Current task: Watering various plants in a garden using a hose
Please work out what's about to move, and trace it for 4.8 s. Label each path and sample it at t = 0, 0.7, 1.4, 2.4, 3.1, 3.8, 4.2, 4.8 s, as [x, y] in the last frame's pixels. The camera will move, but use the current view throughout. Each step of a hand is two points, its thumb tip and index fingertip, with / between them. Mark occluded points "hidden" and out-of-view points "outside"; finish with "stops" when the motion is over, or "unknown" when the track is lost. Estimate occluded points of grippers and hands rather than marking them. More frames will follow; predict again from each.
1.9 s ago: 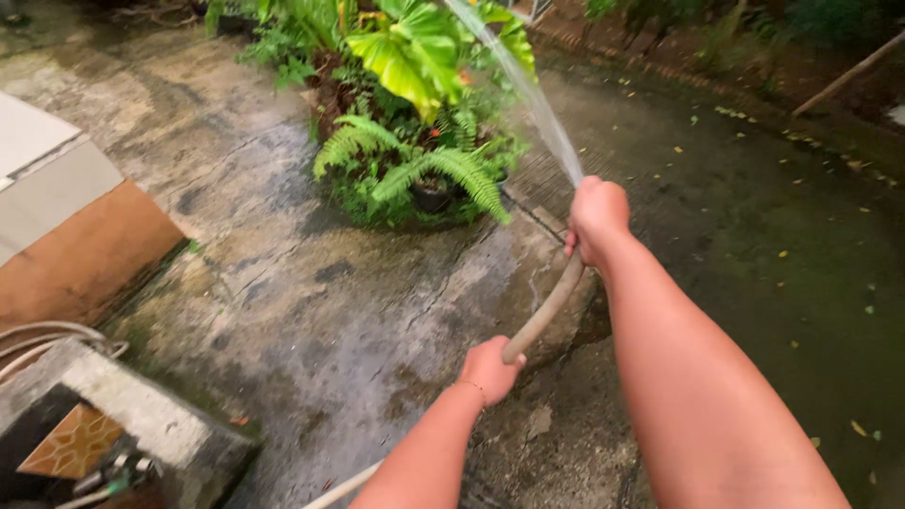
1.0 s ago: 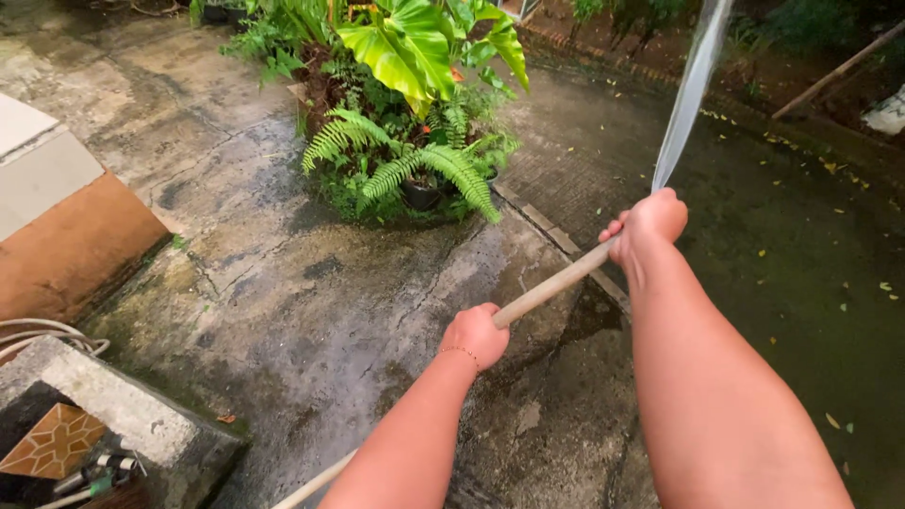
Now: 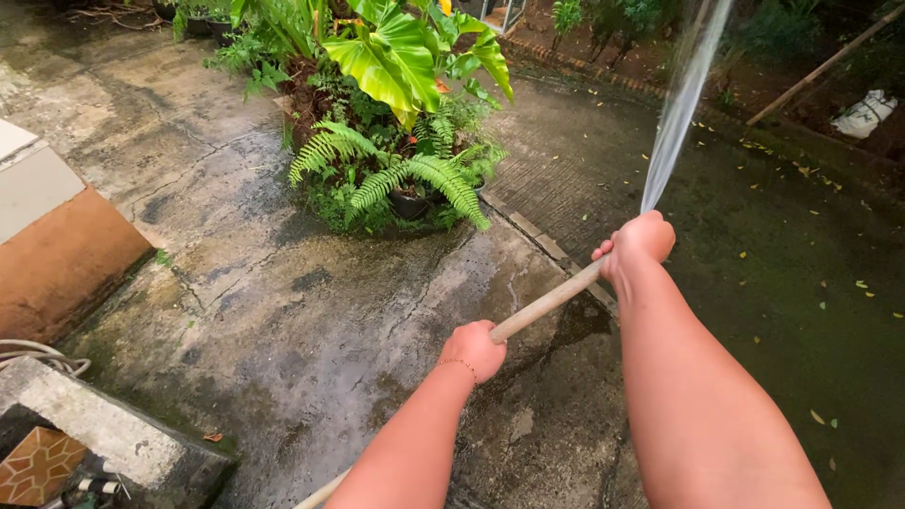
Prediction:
beige garden hose: [549, 301] [551, 310] [587, 353] [575, 352] [582, 358] [579, 329] [575, 352] [590, 379]
left hand: [508, 347]/[502, 340] [511, 352]/[505, 344] [537, 383]/[531, 373] [524, 382]/[522, 379] [530, 387]/[531, 382] [533, 361]/[531, 357] [525, 378]/[524, 373] [539, 404]/[538, 401]
right hand: [648, 225]/[631, 227] [659, 236]/[640, 237] [711, 307]/[690, 304] [684, 302]/[663, 293] [687, 301]/[668, 298] [690, 273]/[680, 265] [688, 307]/[671, 298] [706, 334]/[681, 324]

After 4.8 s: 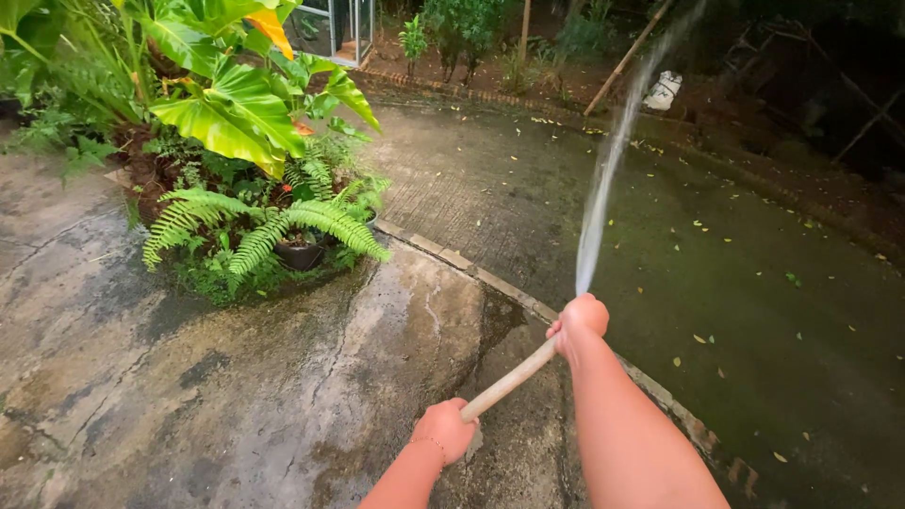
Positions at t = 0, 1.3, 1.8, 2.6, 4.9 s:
beige garden hose: [511, 380] [477, 371] [491, 398] [507, 383] [442, 344]
left hand: [473, 421]/[472, 417] [433, 415]/[437, 406] [457, 437]/[449, 422] [472, 423]/[458, 405] unknown
right hand: [590, 308]/[570, 306] [545, 292]/[544, 292] [575, 317]/[565, 316] [582, 299]/[574, 298] [486, 288]/[485, 285]

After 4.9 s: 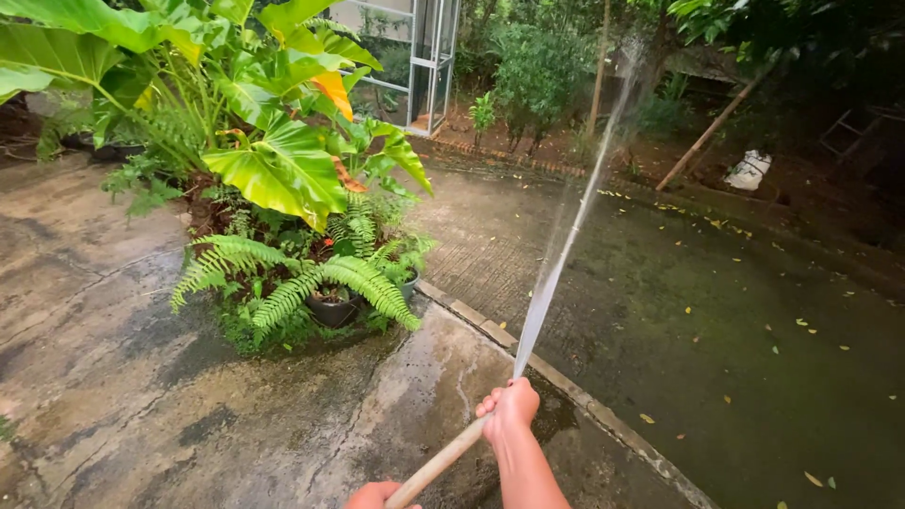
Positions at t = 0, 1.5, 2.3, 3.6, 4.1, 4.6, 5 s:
beige garden hose: [441, 461] [496, 491] outside [414, 465] [371, 418] [310, 339] [294, 310]
right hand: [510, 389]/[508, 385] [553, 440]/[552, 434] [582, 483]/[583, 475] [424, 378]/[414, 388] [372, 334]/[365, 334] [309, 256]/[303, 260] [304, 238]/[300, 244]

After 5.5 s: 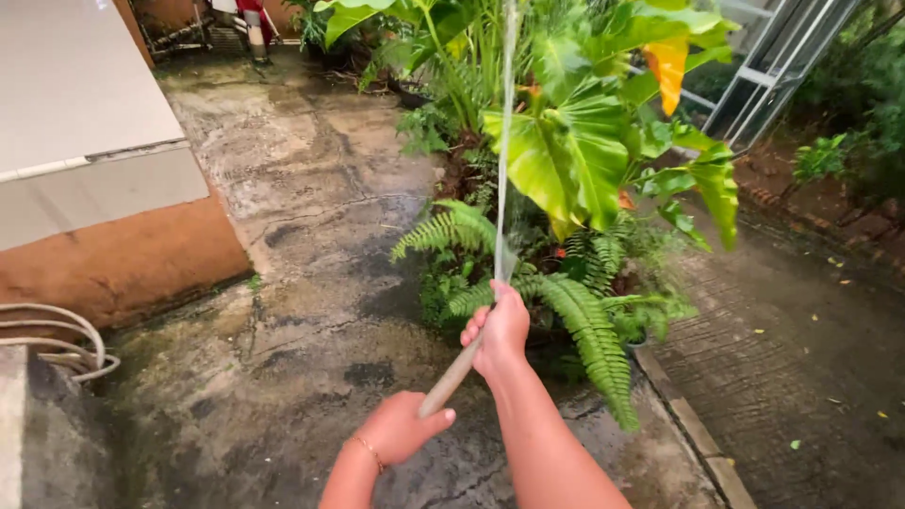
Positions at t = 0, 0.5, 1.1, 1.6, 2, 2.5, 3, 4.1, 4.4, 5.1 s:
beige garden hose: [451, 378] [446, 402] [475, 440] outside outside outside outside [558, 507] outside [524, 449]
left hand: [451, 420]/[422, 436] [434, 415]/[429, 453] [462, 455]/[446, 496] outside outside outside outside [559, 476]/[558, 497] [541, 487]/outside [508, 447]/[484, 492]
right hand: [498, 294]/[488, 286] [477, 341]/[473, 337] [512, 385]/[507, 379] [564, 461]/[557, 453] outside outside/[582, 507] outside/[588, 504] [609, 452]/[606, 423] [586, 449]/[584, 422] [592, 399]/[593, 386]

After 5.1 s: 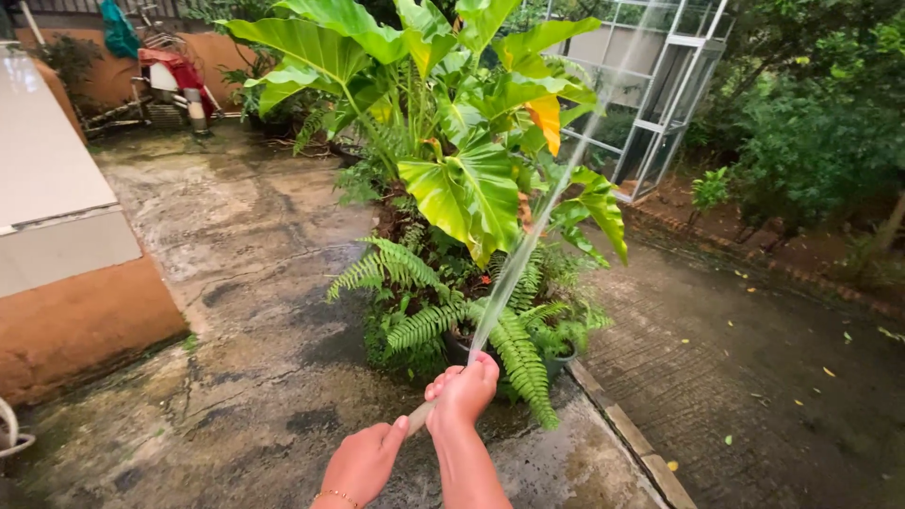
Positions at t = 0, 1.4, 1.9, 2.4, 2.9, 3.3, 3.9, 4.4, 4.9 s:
beige garden hose: [419, 417] [428, 434] [432, 441] [410, 432] [386, 430] [393, 401] [353, 396] [368, 407] [368, 395]
left hand: [406, 418]/[388, 462] [418, 433]/[398, 482] [422, 444]/[411, 491] [405, 439]/[405, 481] [379, 452]/[368, 470] [383, 415]/[371, 442] [354, 398]/[346, 426] [369, 412]/[363, 434] [370, 399]/[362, 428]
right hand: [470, 365]/[472, 355] [476, 385]/[475, 369] [471, 386]/[471, 385] [432, 370]/[419, 371] [424, 364]/[413, 363] [417, 347]/[415, 341] [382, 337]/[382, 337] [396, 350]/[400, 350] [383, 339]/[394, 330]

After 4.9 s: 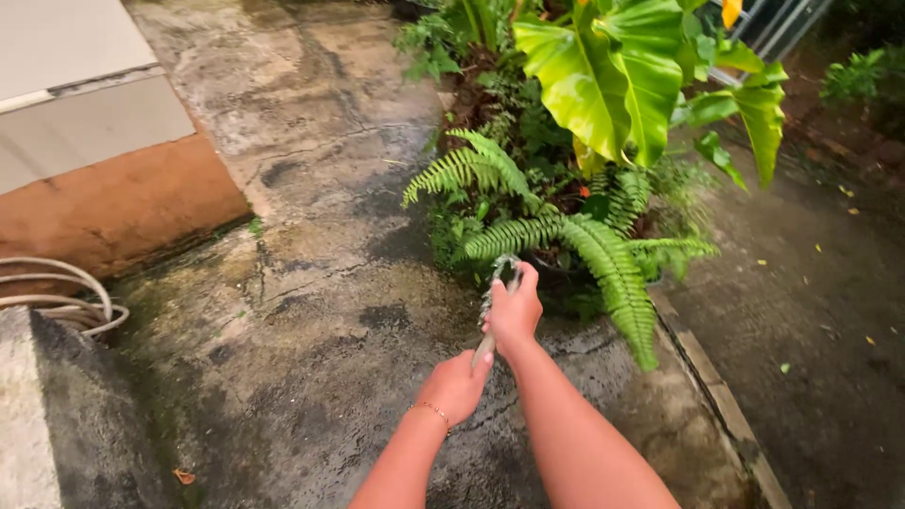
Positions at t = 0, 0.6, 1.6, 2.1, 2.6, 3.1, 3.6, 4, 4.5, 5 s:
beige garden hose: [484, 349] [488, 369] [495, 366] [476, 347] [445, 327] [422, 318] [467, 349] [515, 398] [535, 474] [547, 476]
left hand: [489, 357]/[477, 384] [493, 375]/[481, 403] [497, 375]/[484, 402] [481, 355]/[468, 381] [450, 335]/[441, 363] [427, 326]/[420, 352] [472, 356]/[456, 381] [522, 409]/[502, 421] [545, 489]/[521, 505] [559, 496]/[538, 502]
right hand: [501, 284]/[512, 272] [502, 299]/[516, 295] [510, 302]/[522, 298] [488, 275]/[501, 269] [450, 251]/[462, 246] [427, 242]/[442, 233] [485, 283]/[498, 282] [538, 339]/[553, 338] [551, 405]/[568, 402] [566, 401]/[581, 398]

